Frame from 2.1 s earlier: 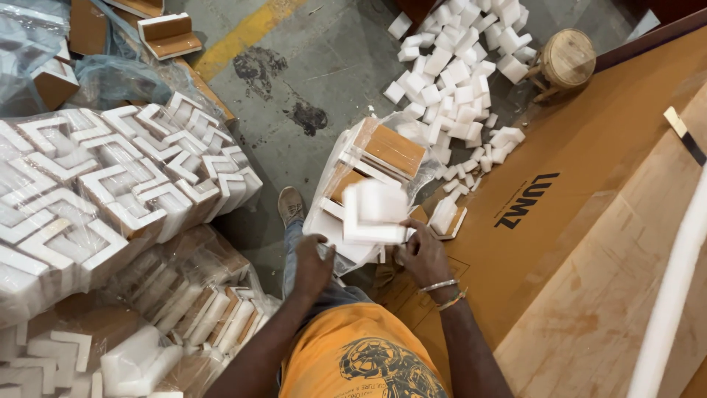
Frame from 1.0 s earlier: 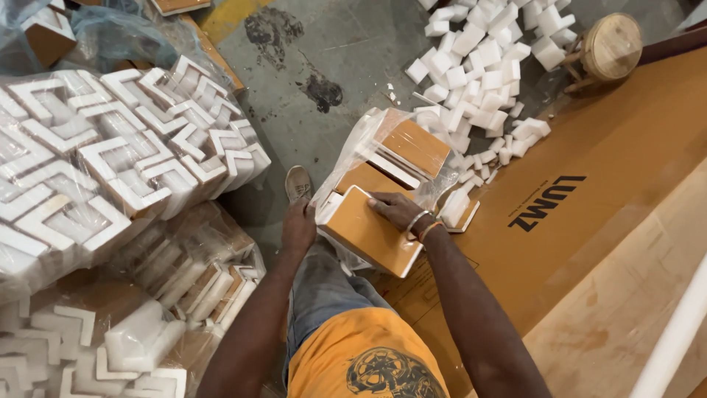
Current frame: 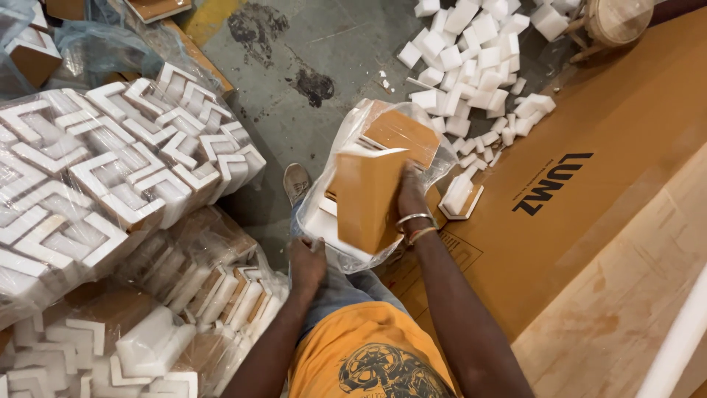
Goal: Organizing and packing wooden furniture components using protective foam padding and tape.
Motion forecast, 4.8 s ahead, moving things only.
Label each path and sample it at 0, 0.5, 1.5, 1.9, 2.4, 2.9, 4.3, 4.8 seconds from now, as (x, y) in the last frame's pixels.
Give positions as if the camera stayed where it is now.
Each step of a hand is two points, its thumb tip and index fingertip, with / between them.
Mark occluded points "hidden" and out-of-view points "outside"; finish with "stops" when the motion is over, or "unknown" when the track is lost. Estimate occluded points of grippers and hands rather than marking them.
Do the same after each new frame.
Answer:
cardboard and foam corner protector: (370, 199) (369, 207) (363, 221) (354, 232) (356, 238) (353, 237) (374, 259) (332, 242)
cardboard and foam corner protector: hidden hidden hidden hidden hidden hidden (420, 305) (352, 263)
left hand: (324, 240)/(312, 243) (322, 214)/(332, 204) (323, 205)/(326, 207) (319, 209)/(323, 197) (328, 221)/(308, 203) (372, 254)/(371, 211) (363, 278)/(379, 237) unknown
right hand: (401, 168)/(389, 177) (408, 231)/(391, 225) (371, 286)/(369, 284) (394, 277)/(394, 268) (388, 268)/(395, 253) (380, 275)/(383, 269) (401, 300)/(401, 303) (353, 263)/(357, 260)

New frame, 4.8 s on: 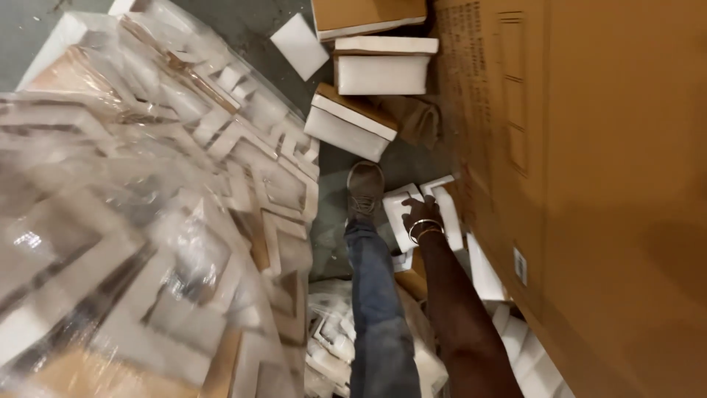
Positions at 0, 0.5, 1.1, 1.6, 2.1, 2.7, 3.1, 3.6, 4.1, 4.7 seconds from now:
cardboard and foam corner protector: (405, 216) (414, 200) outside outside outside outside stops
cardboard and foam corner protector: (350, 124) (350, 124) (350, 124) (350, 124) (350, 124) (350, 124) (350, 124) (372, 128) (398, 202) outside
right hand: (404, 219)/(406, 206) (433, 221)/(429, 213) outside outside outside outside (329, 245)/(334, 233) (420, 125)/(409, 142) (466, 251)/(454, 248) unknown

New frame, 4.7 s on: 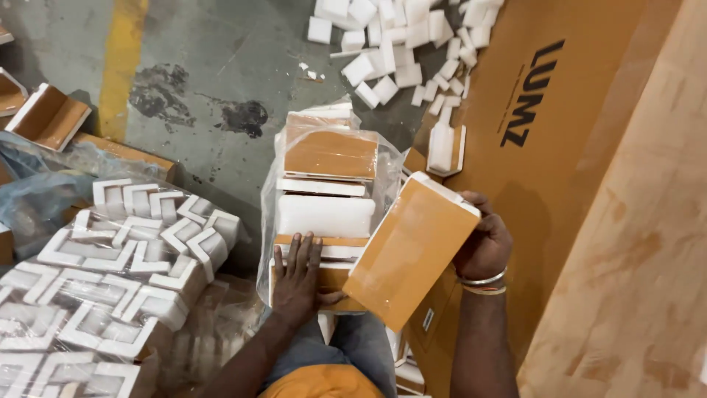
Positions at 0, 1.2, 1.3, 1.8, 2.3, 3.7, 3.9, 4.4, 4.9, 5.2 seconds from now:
cardboard and foam corner protector: (411, 249) (313, 234) (311, 238) (320, 237) (320, 236) (330, 228) (326, 226) (328, 231) (330, 223) (330, 219)
left hand: (344, 297)/(316, 241) (280, 250)/(257, 231) (271, 246)/(257, 230) (278, 247)/(277, 231) (277, 242)/(285, 232) (340, 226)/(330, 210) (336, 225)/(328, 208) (339, 216)/(328, 209) (341, 213)/(333, 211) (341, 213)/(335, 207)
right hand: (480, 219)/(468, 196) (344, 254)/(378, 204) (342, 256)/(376, 207) (350, 251)/(375, 208) (341, 251)/(376, 215) (346, 242)/(378, 214) (342, 240)/(375, 211) (342, 238)/(375, 213) (353, 220)/(376, 213) (352, 221)/(374, 213)

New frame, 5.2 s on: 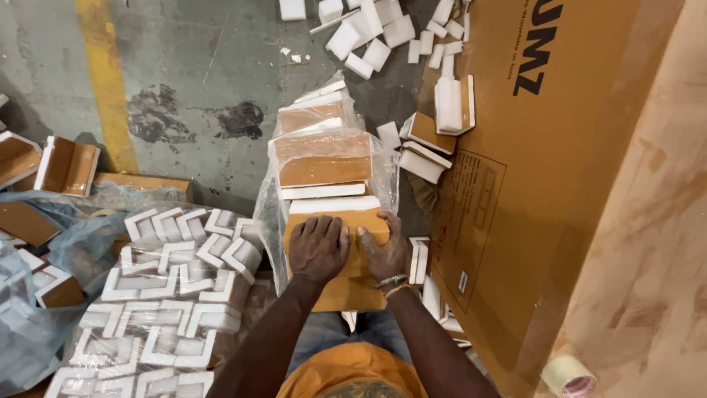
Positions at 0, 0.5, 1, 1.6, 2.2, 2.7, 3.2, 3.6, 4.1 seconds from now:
cardboard and foam corner protector: (337, 237) (339, 235) (330, 239) (332, 240) (333, 242) (333, 257) (338, 268) stops
cardboard and foam corner protector: (424, 163) (424, 163) (424, 163) (413, 165) (433, 187) (344, 198) (315, 198) (318, 205) (319, 196)
left hand: (346, 229)/(338, 223) (350, 231)/(344, 221) (333, 243)/(336, 228) unknown
right hand: (360, 229)/(380, 215) (366, 230)/(387, 212) (419, 223)/(418, 226) (427, 153)/(419, 160) (447, 194)/(473, 177) (360, 227)/(341, 194) (317, 244)/(299, 215) (324, 201)/(328, 172) (333, 220)/(330, 172)

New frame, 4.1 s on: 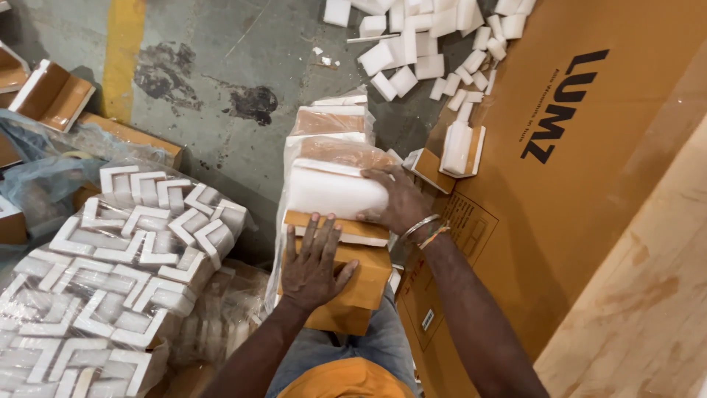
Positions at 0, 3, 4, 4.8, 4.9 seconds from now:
cardboard and foam corner protector: (463, 150) (464, 135) (394, 220) (339, 352) (338, 343)
right hand: (356, 229)/(364, 180) (470, 152)/(480, 154) (459, 273)/(460, 236) (321, 326)/(342, 282) (325, 350)/(358, 290)

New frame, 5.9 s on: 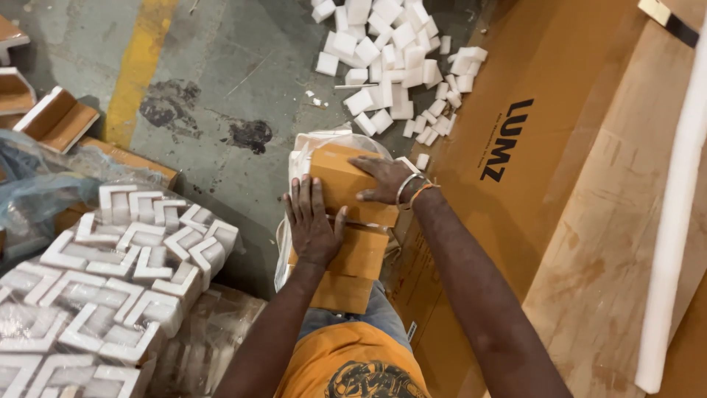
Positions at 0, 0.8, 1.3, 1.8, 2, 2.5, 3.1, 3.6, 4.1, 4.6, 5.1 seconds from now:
roll of clear tape: hidden outside outside outside outside (515, 171) (425, 79) (415, 60) (407, 65) (400, 76) (408, 77)
left hand: (344, 208)/(314, 180) (361, 218)/(358, 188) (371, 221)/(366, 189) (361, 213)/(357, 184) (364, 211)/(358, 181) (369, 217)/(365, 182) (372, 188)/(366, 161) (409, 119)/(412, 109) (349, 92)/(347, 95) (359, 149)/(355, 141) (369, 130)/(365, 140)
right hand: (359, 201)/(353, 159) (363, 217)/(366, 176) outside outside (509, 396)/(506, 389) (446, 181)/(445, 177) (410, 116)/(410, 112) (416, 117)/(415, 111) (426, 126)/(424, 115) (414, 126)/(408, 125) (409, 125)/(404, 122)

